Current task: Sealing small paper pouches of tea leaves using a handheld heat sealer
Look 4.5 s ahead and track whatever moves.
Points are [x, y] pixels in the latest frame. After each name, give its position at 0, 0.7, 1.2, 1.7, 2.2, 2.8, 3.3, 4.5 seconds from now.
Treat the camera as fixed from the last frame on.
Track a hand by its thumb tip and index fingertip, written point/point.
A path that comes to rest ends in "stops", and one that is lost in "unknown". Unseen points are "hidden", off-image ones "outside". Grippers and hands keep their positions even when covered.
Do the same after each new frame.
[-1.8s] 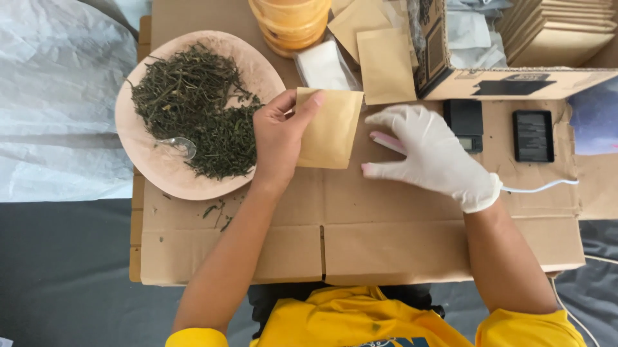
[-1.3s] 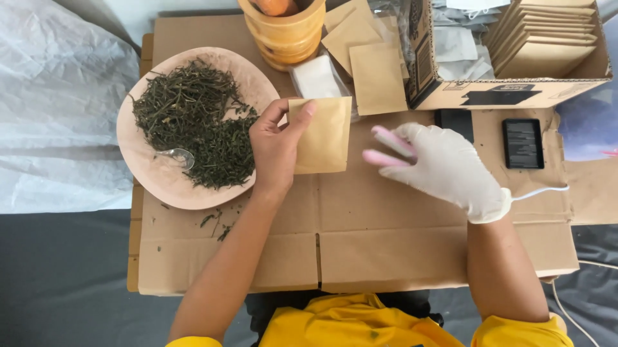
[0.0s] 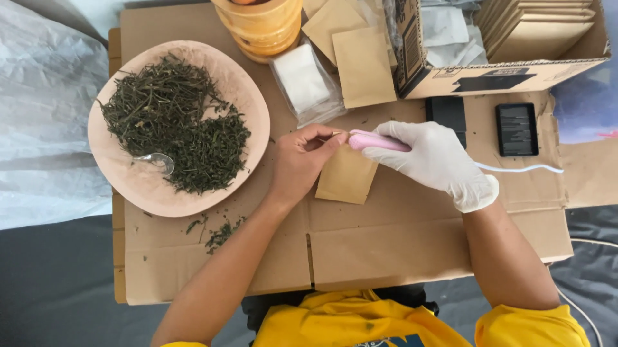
brown paper pouch: [348, 171] [339, 162] [344, 165] [357, 175] [349, 169] [340, 162] [340, 164] [360, 178]
pink handheld heat sealer: [398, 147] [406, 143] [405, 141] [400, 148] [406, 147] [410, 144] [408, 146] [402, 150]
left hand: [343, 135]/[343, 130] [331, 129]/[328, 126] [333, 128]/[329, 124] [349, 140]/[347, 136] [338, 137]/[337, 133] [328, 129]/[325, 125] [331, 131]/[327, 127] [348, 142]/[347, 140]
right hand: [367, 158]/[373, 138] [375, 149]/[373, 141] [371, 143]/[371, 136] [371, 156]/[371, 147] [375, 156]/[377, 142] [370, 156]/[376, 136] stops

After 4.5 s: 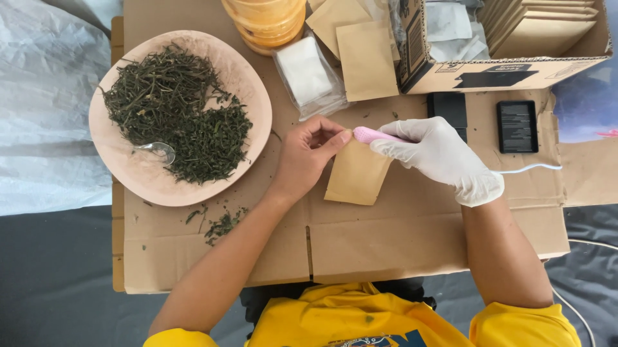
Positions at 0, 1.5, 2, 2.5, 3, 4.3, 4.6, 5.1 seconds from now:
brown paper pouch: [358, 170] [351, 167] [357, 169] [352, 165] [344, 154] [342, 150] [344, 162] [343, 156]
pink handheld heat sealer: [401, 142] [402, 140] [399, 138] [402, 136] stops
left hand: [348, 134]/[346, 131] [351, 136]/[351, 141] [353, 137]/[357, 142] [340, 133]/[347, 141] [352, 129]/[352, 121] [353, 133]/[358, 123] [350, 150]/[360, 139] [353, 142]/[359, 133]
right hand: [368, 151]/[371, 137] [373, 152]/[375, 133] [371, 148]/[369, 129] [373, 142]/[372, 124] [367, 137]/[370, 122] [364, 137]/[372, 115] [361, 141]/[369, 117] [358, 143]/[364, 117]

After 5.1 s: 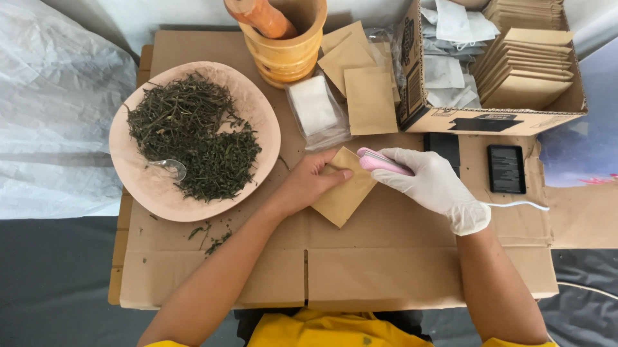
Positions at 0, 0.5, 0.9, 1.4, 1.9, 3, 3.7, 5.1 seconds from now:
brown paper pouch: [344, 187] [343, 194] [341, 201] [342, 209] [340, 211] [344, 196] [344, 195] [350, 190]
pink handheld heat sealer: [401, 169] [398, 174] [395, 177] [388, 178] [387, 180] [393, 176] stops
left hand: [354, 174]/[360, 167] [354, 179]/[352, 183] [356, 184]/[347, 192] [353, 189]/[347, 198] [352, 192]/[345, 199] [356, 180]/[352, 184] [351, 158]/[349, 154] [349, 156]/[347, 153]
right hand: [359, 176]/[365, 153] [361, 181]/[369, 158] [358, 187]/[365, 162] [349, 184]/[356, 159] [349, 185]/[356, 160] [360, 180]/[370, 158] stops

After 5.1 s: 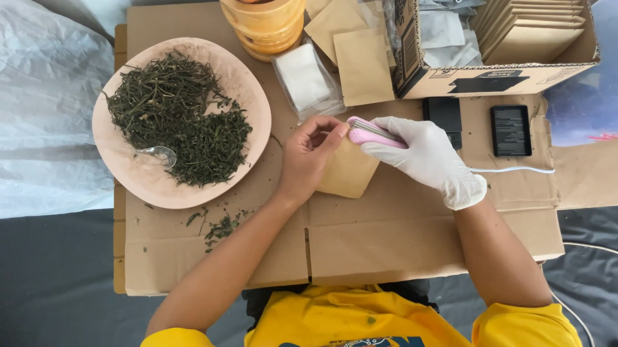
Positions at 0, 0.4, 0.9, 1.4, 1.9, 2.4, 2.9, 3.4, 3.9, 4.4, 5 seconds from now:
brown paper pouch: [348, 164] [353, 165] [354, 168] [353, 167] [351, 164] [349, 164] [339, 160] [339, 151] [334, 148] [321, 147] [333, 170]
pink handheld heat sealer: [394, 141] [394, 141] [394, 145] [391, 145] [395, 143] [396, 145] [398, 145] [407, 139] [408, 138] [414, 131] [398, 154]
left hand: [344, 128]/[342, 125] [345, 131]/[343, 126] [346, 131]/[346, 126] [343, 126]/[343, 130] [338, 124]/[337, 128] [349, 133]/[347, 129] [334, 128]/[331, 126] [326, 122]/[326, 121] [322, 116]/[320, 114] [316, 109]/[312, 104] [345, 136]/[341, 129]
right hand: [359, 151]/[367, 124] [361, 151]/[369, 125] [362, 153]/[369, 130] [361, 153]/[367, 132] [360, 153]/[369, 130] [358, 153]/[368, 129] [359, 156]/[367, 131] [364, 146]/[373, 124] [371, 146]/[379, 124] [367, 135]/[377, 110] [358, 170]/[363, 145]

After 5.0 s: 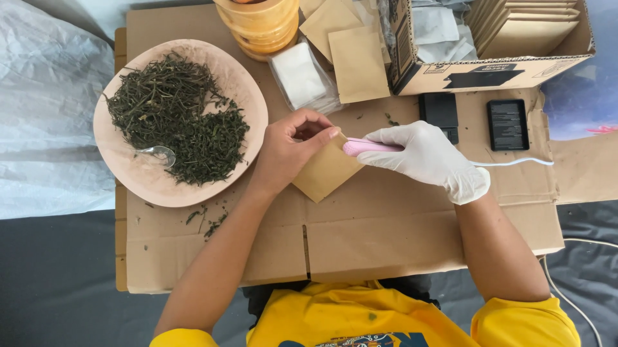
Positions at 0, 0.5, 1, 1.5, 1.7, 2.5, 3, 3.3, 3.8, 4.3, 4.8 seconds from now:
brown paper pouch: [326, 166] [341, 106] [335, 109] [324, 99] [320, 106] [320, 106] [320, 105] [320, 105] [315, 104] [319, 109] [323, 97]
pink handheld heat sealer: [391, 149] [405, 119] [400, 120] [390, 133] [389, 139] [396, 128] [395, 122] [405, 112] [395, 121] [394, 127] [395, 127]
left hand: [338, 133]/[334, 126] [322, 118]/[309, 88] [328, 123]/[345, 127] [341, 127]/[343, 138] [359, 141]/[363, 147] [352, 142]/[360, 154] [351, 140]/[359, 153] [349, 141]/[358, 153] [347, 135]/[356, 145] [351, 140]/[360, 150] [346, 137]/[338, 126]
right hand: [352, 166]/[357, 141] [382, 111]/[382, 104] [377, 111]/[373, 112] [361, 127]/[363, 124] [354, 130]/[357, 125] [373, 119]/[371, 125] [373, 110]/[371, 112] [386, 96]/[382, 99] [371, 112]/[370, 110] [366, 121]/[368, 114] [363, 127]/[372, 113]

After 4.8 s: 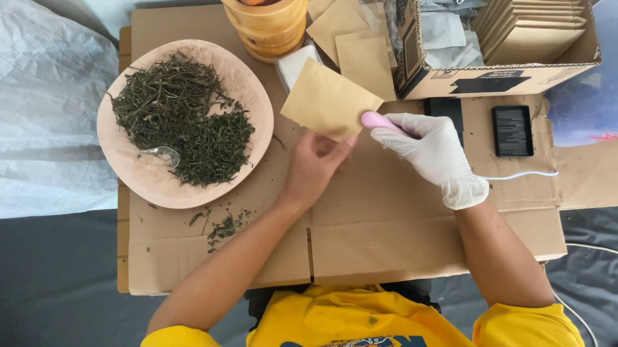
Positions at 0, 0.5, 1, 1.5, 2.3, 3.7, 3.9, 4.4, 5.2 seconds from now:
brown paper pouch: [330, 101] hidden hidden hidden hidden [340, 150] [349, 159] [349, 166] [348, 169]
pink handheld heat sealer: [402, 132] [391, 154] [387, 154] [389, 155] [388, 154] [398, 140] stops
left hand: [353, 141]/[345, 131] [357, 146]/[360, 119] [351, 140]/[348, 140] [355, 142]/[354, 141] [358, 148]/[355, 144] [327, 122]/[328, 119] [339, 129]/[339, 126] [341, 135]/[337, 140] [349, 135]/[341, 140]
right hand: [370, 132]/[378, 118] [357, 164]/[367, 137] [354, 167]/[363, 143] [356, 168]/[365, 143] [357, 165]/[366, 142] [349, 157]/[360, 120] [355, 155]/[364, 125] [361, 154]/[367, 131] [355, 156]/[358, 128]

